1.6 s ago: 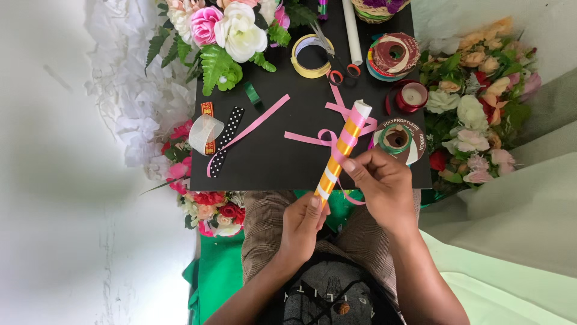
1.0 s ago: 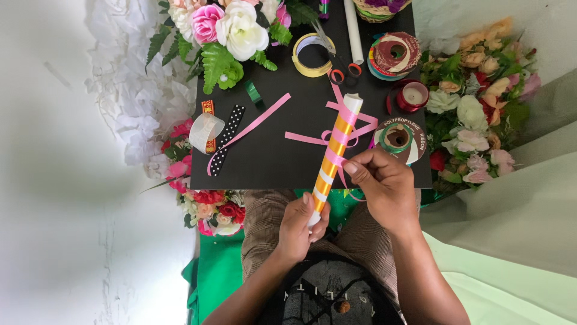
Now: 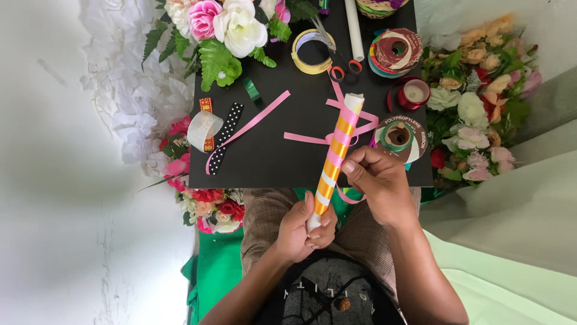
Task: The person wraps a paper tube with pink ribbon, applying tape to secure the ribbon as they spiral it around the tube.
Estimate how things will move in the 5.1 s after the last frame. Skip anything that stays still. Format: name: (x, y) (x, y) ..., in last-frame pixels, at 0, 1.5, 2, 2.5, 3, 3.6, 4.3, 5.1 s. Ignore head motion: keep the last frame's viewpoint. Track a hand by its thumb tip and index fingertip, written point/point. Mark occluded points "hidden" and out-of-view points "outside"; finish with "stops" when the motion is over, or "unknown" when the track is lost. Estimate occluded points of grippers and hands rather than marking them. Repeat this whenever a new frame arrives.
paper tube with orange stripes: (334, 161) (336, 158) (334, 157) (336, 164) (339, 164) (336, 157) (326, 150) (326, 148)
left hand: (308, 191)/(325, 224) (309, 192)/(331, 217) (305, 188)/(328, 222) (310, 189)/(320, 230) (312, 186)/(344, 224) (310, 189)/(331, 214) (298, 186)/(323, 217) (300, 185)/(324, 214)

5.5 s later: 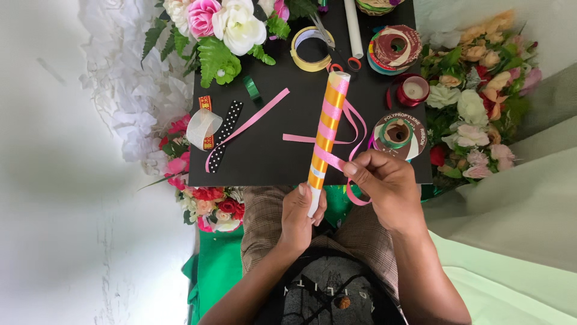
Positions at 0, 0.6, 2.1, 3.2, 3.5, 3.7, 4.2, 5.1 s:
paper tube with orange stripes: (325, 144) (329, 150) (335, 150) (314, 140) (320, 143) (321, 145) (325, 151) (336, 141)
long pink ribbon: (346, 167) (340, 167) (335, 168) (332, 171) (331, 171) (330, 172) (332, 178) (338, 169)
left hand: (300, 184)/(325, 207) (304, 185)/(324, 221) (308, 187)/(332, 208) (289, 177)/(316, 206) (295, 177)/(315, 213) (299, 180)/(313, 216) (309, 184)/(306, 223) (308, 181)/(335, 196)
right hand: (347, 163)/(349, 176) (340, 162)/(342, 173) (332, 166)/(324, 161) (337, 168)/(333, 182) (336, 167)/(333, 183) (334, 170)/(333, 186) (331, 171)/(328, 182) (333, 166)/(319, 160)

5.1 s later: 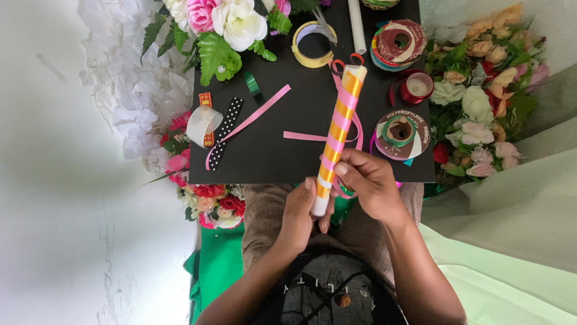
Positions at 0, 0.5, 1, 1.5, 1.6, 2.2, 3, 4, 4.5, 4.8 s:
paper tube with orange stripes: (336, 140) (330, 135) (334, 138) (334, 142) (334, 141) (324, 138) (324, 137) (335, 138) stops
left hand: (308, 181)/(335, 196) (309, 185)/(328, 197) (310, 184)/(330, 203) (312, 181)/(331, 211) (314, 181)/(334, 209) (303, 179)/(328, 198) (303, 177)/(327, 203) (307, 170)/(341, 201) (304, 176)/(331, 199) (303, 177)/(329, 205)
right hand: (334, 166)/(320, 159) (329, 163)/(324, 156) (331, 165)/(324, 161) (331, 167)/(323, 167) (333, 166)/(326, 166) (324, 167)/(319, 162) (328, 167)/(327, 175) (330, 170)/(323, 168) stops

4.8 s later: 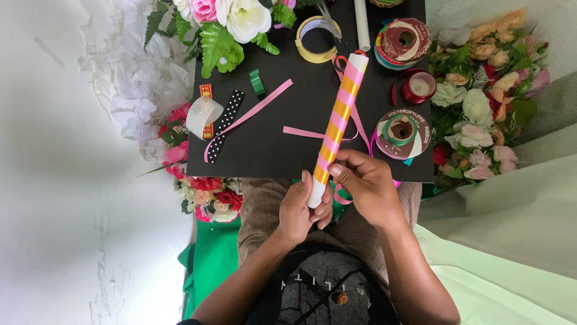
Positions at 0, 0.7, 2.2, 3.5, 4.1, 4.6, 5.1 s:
paper tube with orange stripes: (335, 131) (328, 133) (286, 188) (296, 196) (286, 163) (281, 165) (283, 158)
long pink ribbon: (332, 169) (331, 170) (361, 181) (342, 193) (331, 169) (327, 168) (331, 166)
left hand: (303, 171)/(328, 201) (307, 175)/(344, 202) (306, 190)/(303, 187) (321, 210)/(337, 194) (296, 163)/(307, 143) (292, 159)/(305, 143) (296, 156)/(305, 139)
right hand: (333, 166)/(323, 160) (322, 170)/(312, 170) (352, 206)/(364, 208) (332, 190)/(340, 201) (330, 164)/(338, 144) (330, 165)/(319, 168) (341, 170)/(325, 164)

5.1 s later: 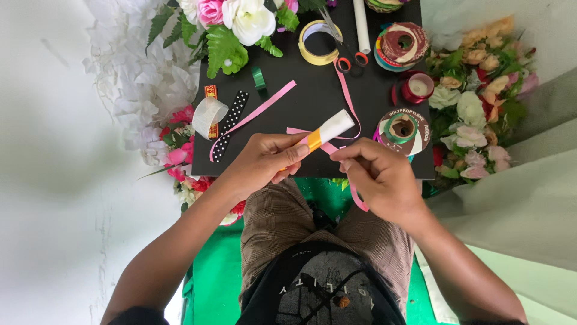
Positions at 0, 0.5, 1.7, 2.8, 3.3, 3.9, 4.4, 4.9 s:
paper tube with orange stripes: (293, 152) (287, 148) (289, 162) (289, 162) (290, 166) (281, 165) stops
long pink ribbon: (341, 158) (338, 153) (342, 144) (338, 155) (344, 141) (344, 139) (344, 159) (348, 165)
left hand: (306, 149)/(313, 134) (305, 147)/(310, 128) (310, 161)/(314, 145) (309, 161)/(312, 147) (309, 162)/(315, 145) (304, 168)/(313, 149) (311, 174)/(306, 137) (319, 168)/(311, 158)
right hand: (350, 162)/(335, 156) (334, 152)/(327, 145) (334, 141)/(338, 144) (333, 158)/(339, 160) (337, 143)/(338, 149) (322, 159)/(332, 156) (321, 161)/(332, 159) (326, 166)/(338, 167)

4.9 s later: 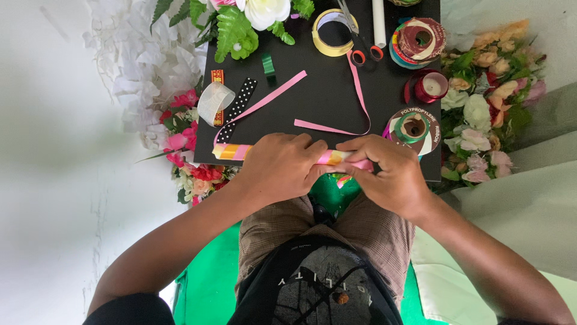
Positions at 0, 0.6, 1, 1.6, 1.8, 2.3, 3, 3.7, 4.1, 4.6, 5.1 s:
paper tube with orange stripes: (290, 156) (290, 160) (288, 159) (288, 158) (288, 155) (296, 157) (296, 164) (294, 163) (298, 163) (301, 159) (302, 160)
long pink ribbon: (361, 163) (367, 152) (363, 152) (366, 150) (371, 159) (368, 172) (374, 155) (373, 151) (375, 148) (377, 150) (375, 160)
left hand: (330, 164)/(321, 153) (328, 171)/(321, 154) (328, 172)/(317, 156) (327, 163)/(323, 149) (327, 161)/(324, 145) (338, 171)/(322, 158) (339, 178)/(323, 162) (339, 175)/(326, 157) (342, 175)/(337, 156) (348, 171)/(348, 158) (347, 168)/(352, 152)
right hand: (338, 163)/(351, 164) (345, 161)/(348, 159) (341, 161)/(343, 156) (342, 161)/(347, 155) (342, 163)/(350, 159) (341, 170)/(350, 166) (346, 164)/(352, 163) (347, 153)/(353, 160) (346, 152)/(354, 160) (352, 144)/(359, 152) (354, 144)/(359, 152)

